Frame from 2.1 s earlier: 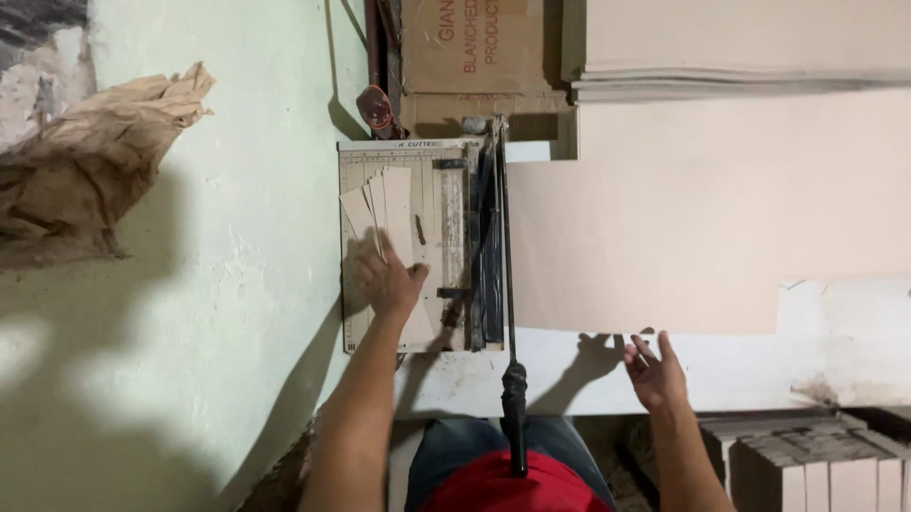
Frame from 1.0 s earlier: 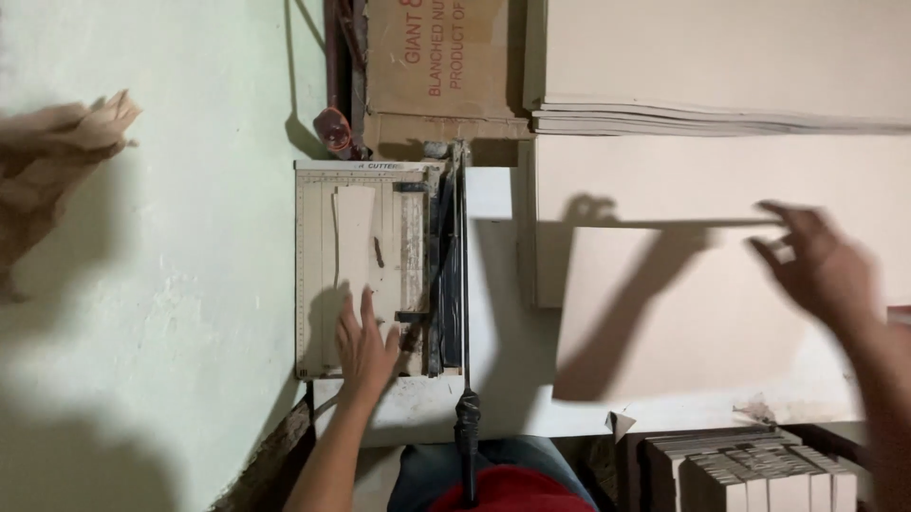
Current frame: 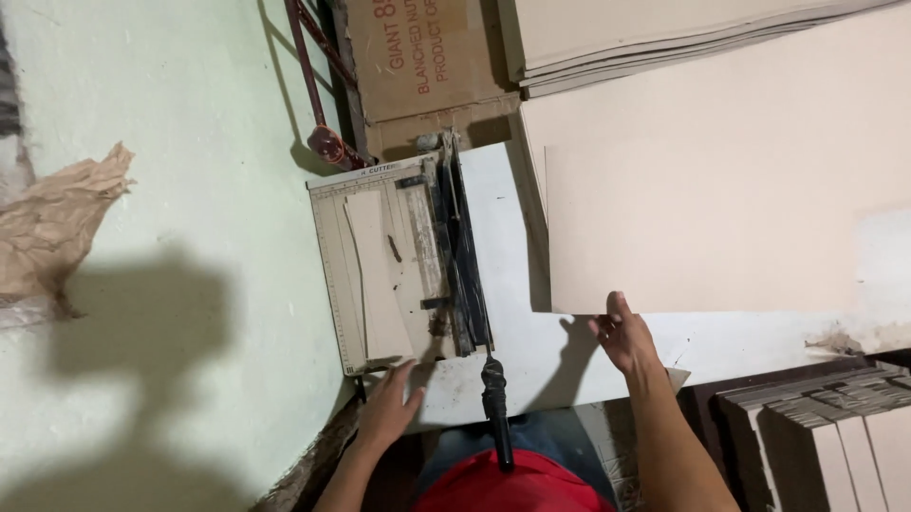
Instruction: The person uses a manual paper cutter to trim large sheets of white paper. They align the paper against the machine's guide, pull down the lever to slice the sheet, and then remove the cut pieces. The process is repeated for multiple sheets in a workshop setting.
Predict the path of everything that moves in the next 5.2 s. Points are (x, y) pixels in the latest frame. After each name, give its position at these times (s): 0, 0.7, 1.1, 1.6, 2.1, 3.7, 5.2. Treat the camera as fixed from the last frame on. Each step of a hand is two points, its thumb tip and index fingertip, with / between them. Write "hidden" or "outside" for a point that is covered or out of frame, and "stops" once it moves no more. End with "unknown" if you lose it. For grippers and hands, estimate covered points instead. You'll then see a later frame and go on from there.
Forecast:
beige paper sheet: (700, 228) (597, 244) (594, 232) (587, 237) (580, 222) stops
beige paper strip: hidden hidden hidden hidden hidden (458, 264) (367, 265)
left hand: (422, 388)/(415, 360) (438, 355)/(437, 329) (462, 295)/(457, 251) (466, 289)/(458, 241) (463, 299)/(454, 257) (467, 342)/(473, 342) (467, 312)/(457, 250)
right hand: (620, 293)/(611, 302) (525, 324)/(521, 342) (519, 309)/(511, 327) (522, 321)/(519, 340) (517, 310)/(514, 336) (537, 353)/(531, 350) (495, 396)/(508, 354)

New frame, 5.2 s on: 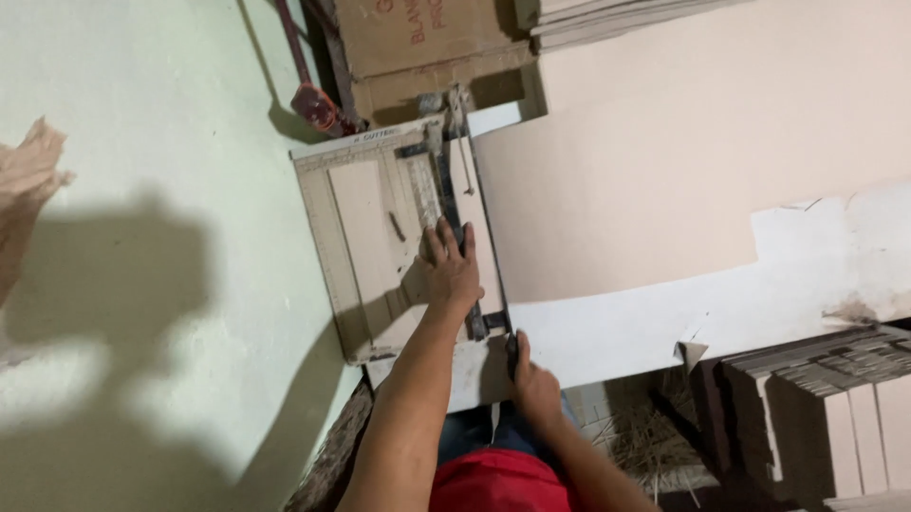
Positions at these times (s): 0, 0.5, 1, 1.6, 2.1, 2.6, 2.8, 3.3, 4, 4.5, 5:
beige paper sheet: (615, 201) (615, 201) (618, 223) (593, 205) (605, 204) (605, 204) (604, 203) (585, 201) (578, 204) (587, 198) (587, 198)
paper cutter lever with black handle: (512, 350) (520, 369) (520, 369) (520, 369) (515, 355) (520, 367) (520, 367) (520, 367) (515, 365) (513, 344) (520, 367)
beige paper strip: (477, 228) (466, 234) (379, 244) (383, 251) (383, 251) hidden hidden hidden hidden hidden hidden
beige paper strip: hidden hidden hidden hidden (478, 227) (411, 247) (378, 243) hidden hidden hidden hidden
beige paper strip: hidden hidden hidden hidden hidden hidden hidden hidden hidden (474, 222) (474, 245)
left hand: (478, 294)/(464, 226) (480, 316)/(473, 319) (414, 300)/(423, 287) (481, 293)/(468, 228) (479, 294)/(469, 226) (451, 326)/(454, 328) (412, 300)/(408, 267) (383, 242)/(345, 211) (480, 287)/(464, 218) (479, 286)/(466, 219) (496, 315)/(486, 327)
right hand: (509, 380)/(522, 335) (554, 341)/(543, 339) (597, 297)/(593, 307) (526, 335)/(536, 318) (507, 378)/(521, 335) (585, 312)/(582, 319) (615, 275)/(616, 288) (576, 289)/(569, 303) (484, 395)/(523, 334) (512, 376)/(523, 331) (538, 337)/(530, 316)

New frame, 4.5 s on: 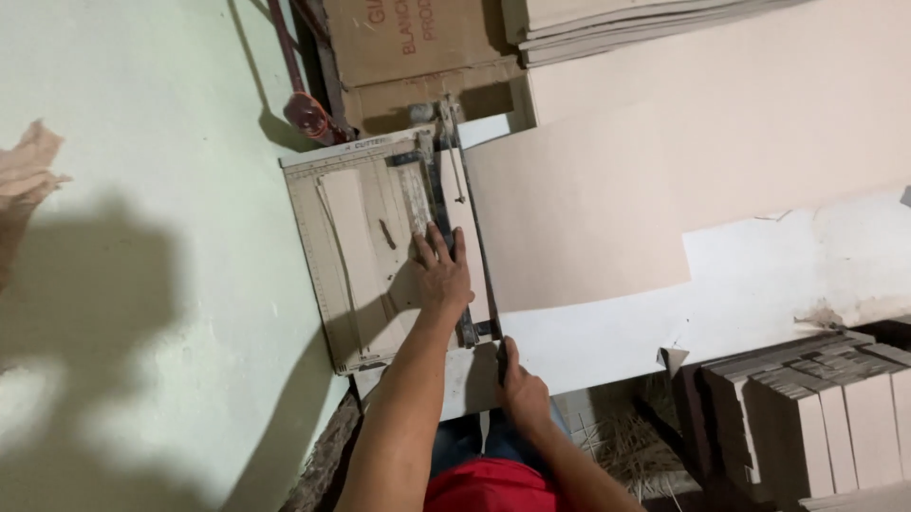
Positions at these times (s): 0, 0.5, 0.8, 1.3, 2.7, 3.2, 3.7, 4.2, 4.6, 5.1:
beige paper sheet: (576, 213) (576, 213) (576, 213) (584, 228) (562, 217) (565, 231) (545, 232) (544, 223) (554, 226) (554, 226)
paper cutter lever with black handle: (503, 356) (510, 378) (510, 378) (510, 378) (507, 378) (507, 381) (507, 381) (502, 372) (500, 359) (508, 381)
beige paper strip: (467, 235) (466, 257) (388, 257) (357, 260) hidden hidden hidden hidden hidden hidden
beige paper strip: hidden hidden hidden hidden (463, 236) (361, 260) hidden hidden hidden hidden
beige paper strip: hidden hidden hidden hidden hidden hidden hidden hidden (467, 240) (458, 267)
left hand: (470, 297)/(459, 231) (487, 327)/(477, 339) (420, 338)/(425, 339) (394, 319)/(401, 309) (465, 310)/(485, 284) (376, 321)/(391, 312) (477, 302)/(460, 246) (472, 304)/(458, 240) (471, 304)/(457, 240) (483, 335)/(475, 347)
right hand: (501, 387)/(513, 343) (530, 348)/(521, 328) (496, 353)/(491, 329) (590, 303)/(590, 315) (503, 407)/(526, 352) (597, 296)/(595, 312) (555, 305)/(545, 319) (491, 395)/(507, 353) (501, 388)/(509, 345) (553, 343)/(550, 341)

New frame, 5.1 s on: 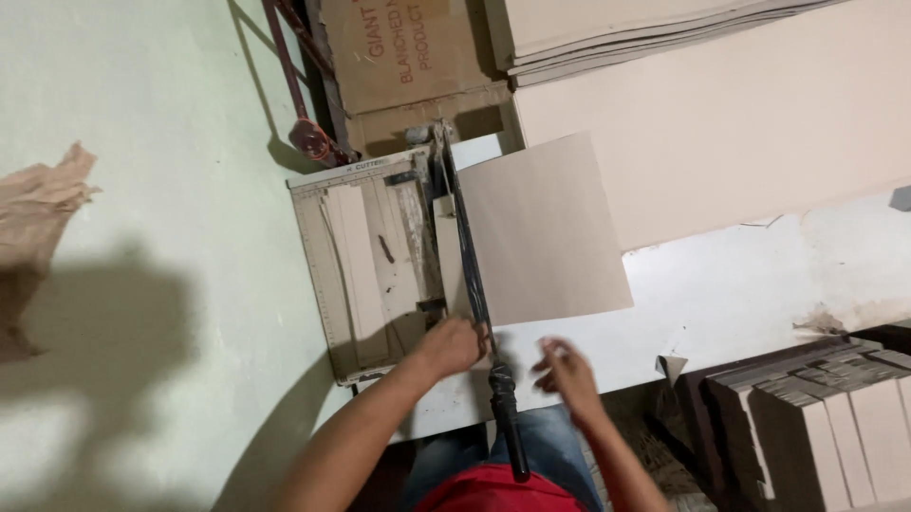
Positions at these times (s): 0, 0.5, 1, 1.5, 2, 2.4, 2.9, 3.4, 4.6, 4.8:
beige paper sheet: (542, 233) (537, 249) (524, 234) (533, 229) (533, 229) (533, 229) (537, 241) (512, 237) (522, 234) (522, 234)
beige paper strip: (453, 273) (362, 262) hidden hidden hidden hidden hidden hidden hidden hidden
beige paper strip: hidden hidden hidden (461, 244) (461, 244) (392, 258) (355, 264) hidden hidden hidden
beige paper strip: hidden hidden hidden hidden hidden hidden hidden hidden (463, 244) (453, 263)
left hand: (479, 339)/(472, 351) (422, 318)/(431, 295) (469, 310)/(450, 254) (468, 310)/(454, 250) (481, 297)/(473, 277) (426, 346)/(427, 351) (398, 325)/(402, 318) (478, 309)/(456, 255) (463, 298)/(483, 267) (473, 342)/(475, 345)
right hand: (543, 343)/(542, 342) (559, 320)/(562, 331) (513, 341)/(518, 340) (495, 396)/(510, 352) (494, 398)/(510, 352) (488, 356)/(490, 316) (574, 311)/(577, 327) (536, 307)/(530, 324) (486, 403)/(510, 356) (547, 339)/(553, 343)

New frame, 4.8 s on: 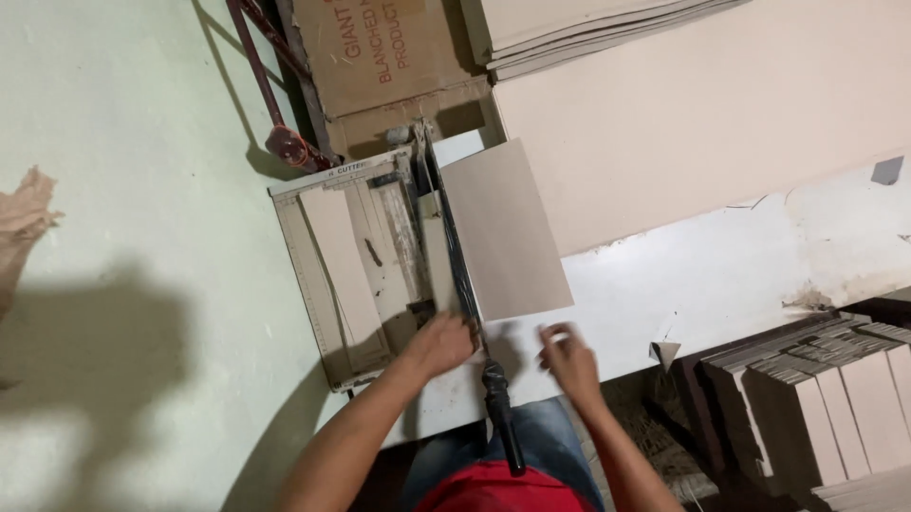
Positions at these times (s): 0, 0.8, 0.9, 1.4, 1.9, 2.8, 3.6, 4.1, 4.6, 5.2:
beige paper sheet: (505, 233) (483, 242) (482, 245) (493, 243) (493, 243) (506, 255) (469, 249) (485, 242) stops
beige paper strip: (440, 266) (352, 271) (352, 271) hidden hidden hidden hidden hidden hidden hidden
beige paper strip: hidden hidden hidden (443, 248) (445, 252) (344, 270) hidden hidden hidden hidden
beige paper strip: hidden hidden hidden hidden hidden hidden hidden (451, 252) (442, 272) (393, 292)
left hand: (465, 344)/(466, 347) (465, 310)/(444, 252) (461, 311)/(440, 254) (461, 313)/(443, 252) (477, 312)/(478, 322) (362, 292)/(333, 260) (456, 310)/(438, 257) (459, 309)/(440, 248) (458, 333)/(452, 338) (406, 369)/(403, 369)
right hand: (537, 337)/(544, 341) (535, 310)/(545, 289) (533, 312)/(549, 289) (491, 406)/(502, 356) (503, 367)/(507, 346) (543, 300)/(550, 281) (507, 319)/(522, 292) (494, 393)/(503, 349) (500, 304)/(520, 292) (497, 283)/(519, 257)

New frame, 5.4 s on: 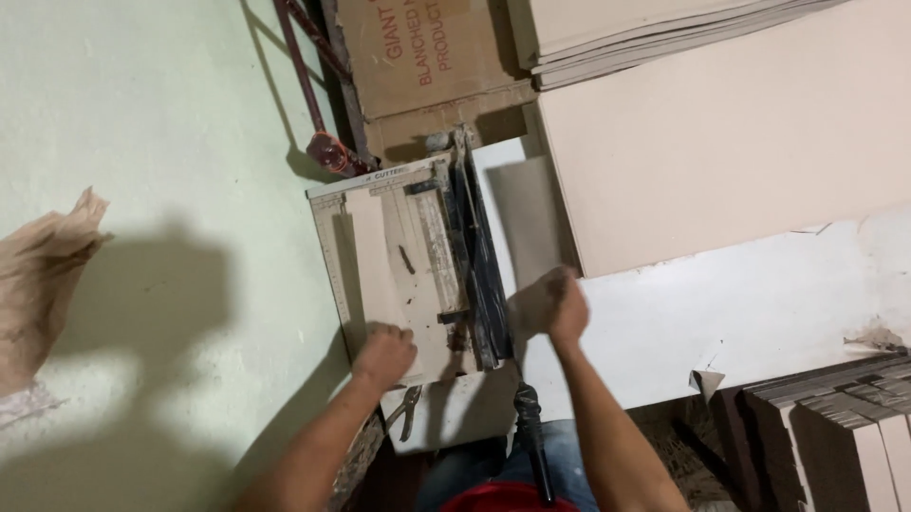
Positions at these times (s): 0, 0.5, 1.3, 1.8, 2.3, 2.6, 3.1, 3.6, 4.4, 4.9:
beige paper sheet: (531, 242) (491, 263) (500, 262) (513, 254) (513, 254) (512, 245) (551, 268) (509, 288) (478, 260) (487, 263)
paper cutter lever with black handle: (527, 404) (527, 404) (522, 396) (522, 378) (527, 407) stops
beige paper strip: hidden hidden hidden (482, 259) (484, 266) (483, 260) (481, 260) (432, 307) (381, 286) hidden
left hand: (393, 355)/(391, 352) (455, 326)/(460, 295) (492, 323)/(476, 257) (492, 321)/(474, 256) (488, 318)/(491, 321) (498, 336)/(504, 332) (502, 331)/(508, 328) (458, 405)/(461, 408) (493, 324)/(479, 265) (489, 328)/(473, 262)
right hand: (561, 277)/(559, 273) (515, 287)/(521, 277) (511, 416)/(528, 373) (527, 407)/(530, 365) (541, 317)/(549, 315) (521, 315)/(544, 301) (549, 331)/(563, 316) (523, 335)/(519, 342) (511, 310)/(503, 293) (495, 439)/(535, 368)

